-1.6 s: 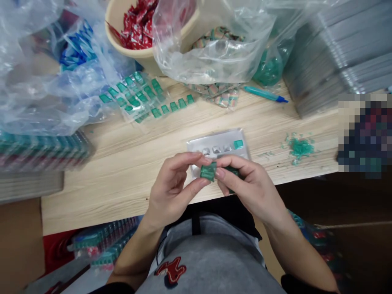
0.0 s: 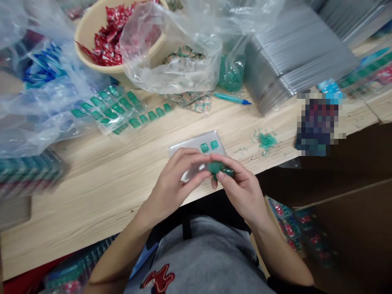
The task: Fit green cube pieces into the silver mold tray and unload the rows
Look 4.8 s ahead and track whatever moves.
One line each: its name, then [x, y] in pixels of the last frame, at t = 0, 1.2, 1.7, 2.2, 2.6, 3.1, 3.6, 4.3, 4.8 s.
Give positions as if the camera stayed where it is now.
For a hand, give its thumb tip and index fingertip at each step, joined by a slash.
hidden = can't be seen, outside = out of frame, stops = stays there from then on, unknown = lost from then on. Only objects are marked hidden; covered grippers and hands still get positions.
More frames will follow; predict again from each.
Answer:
green cube piece: [214, 167] [182, 147] [195, 151] stops
green cube piece: hidden hidden [221, 173] [210, 168] [193, 180] [182, 154] stops
green cube piece: hidden hidden hidden hidden hidden [205, 173] [197, 171] [181, 189] [170, 182]
green cube piece: [227, 171] [225, 181] [231, 177] [222, 173] [206, 182] [213, 172] [209, 171] [196, 186] [196, 192]
left hand: [208, 174]/[211, 161] [186, 152]/[186, 144] [189, 153]/[196, 150] [198, 169]/[203, 156] [191, 186]/[193, 177] [182, 157]/[184, 151] [184, 171]/[186, 156] [179, 194]/[180, 184] [166, 185]/[175, 178]
right hand: [216, 173]/[210, 157] [216, 179]/[205, 167] [220, 175]/[213, 164] [213, 171]/[210, 164] [196, 178]/[193, 177] [207, 176]/[204, 162] [198, 175]/[201, 164] [181, 190]/[179, 186] [180, 191]/[168, 190]

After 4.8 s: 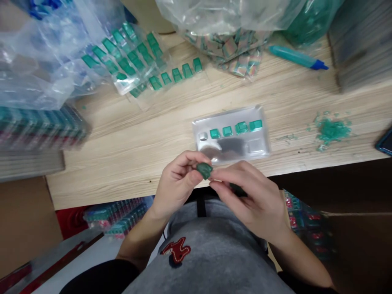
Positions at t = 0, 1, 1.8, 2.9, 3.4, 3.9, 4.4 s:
clear plastic blister tray: [231, 136] [231, 136] [231, 136] [236, 136] [238, 127] [111, 42] hidden
green cube piece: [255, 125] [255, 125] [255, 125] [264, 122] [270, 116] hidden hidden
green cube piece: [241, 127] [241, 127] [241, 127] [247, 125] [252, 114] hidden hidden
green cube piece: [227, 131] [227, 131] [227, 131] [231, 128] [234, 115] hidden hidden
green cube piece: [214, 133] [214, 133] [214, 133] [219, 132] [215, 114] hidden hidden
green cube piece: [204, 170] [189, 151] [206, 135] [204, 133] [200, 113] hidden hidden
green cube piece: [238, 189] [321, 170] [311, 150] [292, 177] [278, 168] [265, 160] [241, 159]
left hand: [201, 175]/[208, 165] [192, 153]/[192, 146] [201, 138]/[206, 130] [208, 161]/[219, 165] [197, 135]/[214, 124] [112, 73]/[77, 34] [242, 169]/[251, 155]
right hand: [214, 183]/[201, 180] [295, 151]/[309, 154] [293, 142]/[294, 134] [265, 164]/[282, 139] [293, 148]/[306, 132] [263, 153]/[262, 139] [247, 185]/[249, 127]

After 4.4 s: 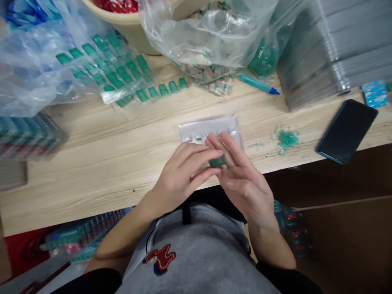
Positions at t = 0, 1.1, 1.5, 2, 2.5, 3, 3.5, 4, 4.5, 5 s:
green cube piece: [217, 161] [242, 133] stops
green cube piece: hidden hidden hidden hidden [241, 97] [218, 129] [228, 132] stops
green cube piece: hidden hidden hidden hidden [247, 108] [232, 134] [278, 145] [266, 144] [259, 145] [250, 148]
left hand: [219, 169]/[225, 157] [228, 153]/[240, 138] [151, 152]/[160, 145] [165, 146]/[173, 143] [234, 113]/[265, 58] [220, 140]/[234, 118] [230, 138]/[233, 129] [232, 138]/[225, 133] [232, 138]/[228, 134] [244, 155]/[257, 144]
right hand: [223, 182]/[221, 136] outside unknown

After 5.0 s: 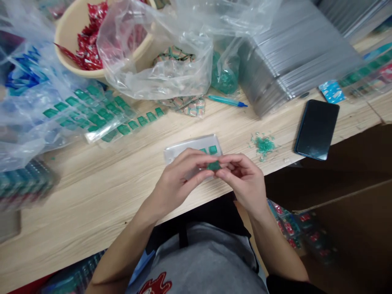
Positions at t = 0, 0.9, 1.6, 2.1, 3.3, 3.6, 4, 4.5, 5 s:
green cube piece: [214, 166] [192, 177] [174, 179] [167, 190] [180, 211] [142, 255] [153, 215] [166, 207] [180, 216]
left hand: [211, 172]/[219, 160] [185, 178]/[192, 171] [170, 186]/[165, 182] [164, 197]/[156, 192] [187, 209]/[185, 211] [167, 235]/[153, 246] [126, 211]/[162, 209] [149, 215]/[175, 212] [186, 235]/[188, 222]
right hand: [215, 170]/[219, 161] [205, 181]/[205, 174] [186, 188]/[179, 191] [183, 191]/[171, 198] [190, 205]/[188, 217] [240, 166]/[234, 170] [240, 139]/[238, 144] [240, 147]/[235, 139] [190, 224]/[172, 217]

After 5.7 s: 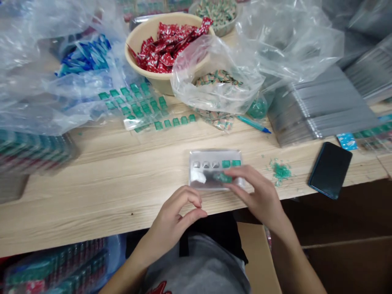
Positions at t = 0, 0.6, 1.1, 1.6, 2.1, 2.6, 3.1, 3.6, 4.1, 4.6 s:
green cube piece: [225, 177] [213, 166] stops
green cube piece: hidden hidden hidden [243, 72] [277, 111] [214, 173] [220, 174] [210, 175] [221, 189] [204, 168]
green cube piece: hidden hidden hidden hidden [276, 128] [214, 184] [238, 186] [281, 174] [252, 196] [253, 186]
left hand: [204, 208]/[200, 212] [183, 177]/[188, 174] [266, 87]/[266, 86] [268, 87]/[261, 93] [285, 120]/[282, 117] [211, 176]/[216, 166] [218, 180]/[227, 165] [208, 175]/[215, 169] [217, 187]/[221, 179] [198, 174]/[206, 169]
right hand: [223, 184]/[220, 175] [213, 165]/[212, 168] [236, 200]/[231, 186] [272, 200]/[267, 191] [279, 173]/[276, 157] [218, 184]/[218, 163] [222, 181]/[223, 183] [266, 163]/[266, 164] [227, 187]/[219, 185] [251, 179]/[249, 182]

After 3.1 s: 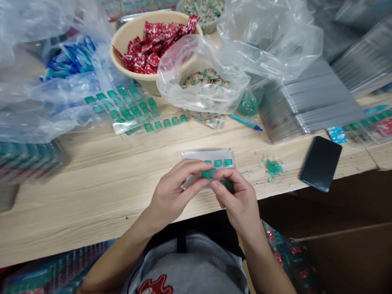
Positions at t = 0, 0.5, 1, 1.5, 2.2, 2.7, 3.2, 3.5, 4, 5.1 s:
green cube piece: [208, 174] [196, 175] [207, 189] [194, 168] [199, 167] stops
green cube piece: [227, 185] [272, 171] [240, 196] [243, 185] [245, 175] [225, 194] [220, 203] [215, 195] [203, 200] [185, 166]
left hand: [207, 180]/[214, 165] [193, 176]/[203, 169] [205, 187]/[209, 179] [190, 175]/[197, 169] [200, 173]/[206, 166] [213, 195]/[222, 190] [208, 202]/[212, 200] [208, 196]/[210, 194] [200, 199]/[205, 186] [164, 176]/[166, 175]
right hand: [210, 181]/[213, 183] [258, 161]/[258, 161] [215, 187]/[206, 185] [243, 177]/[241, 180] [243, 176]/[247, 163] [223, 203]/[230, 165] [225, 198]/[220, 199] [222, 188]/[214, 189] [259, 163]/[254, 160] [187, 168]/[185, 163]

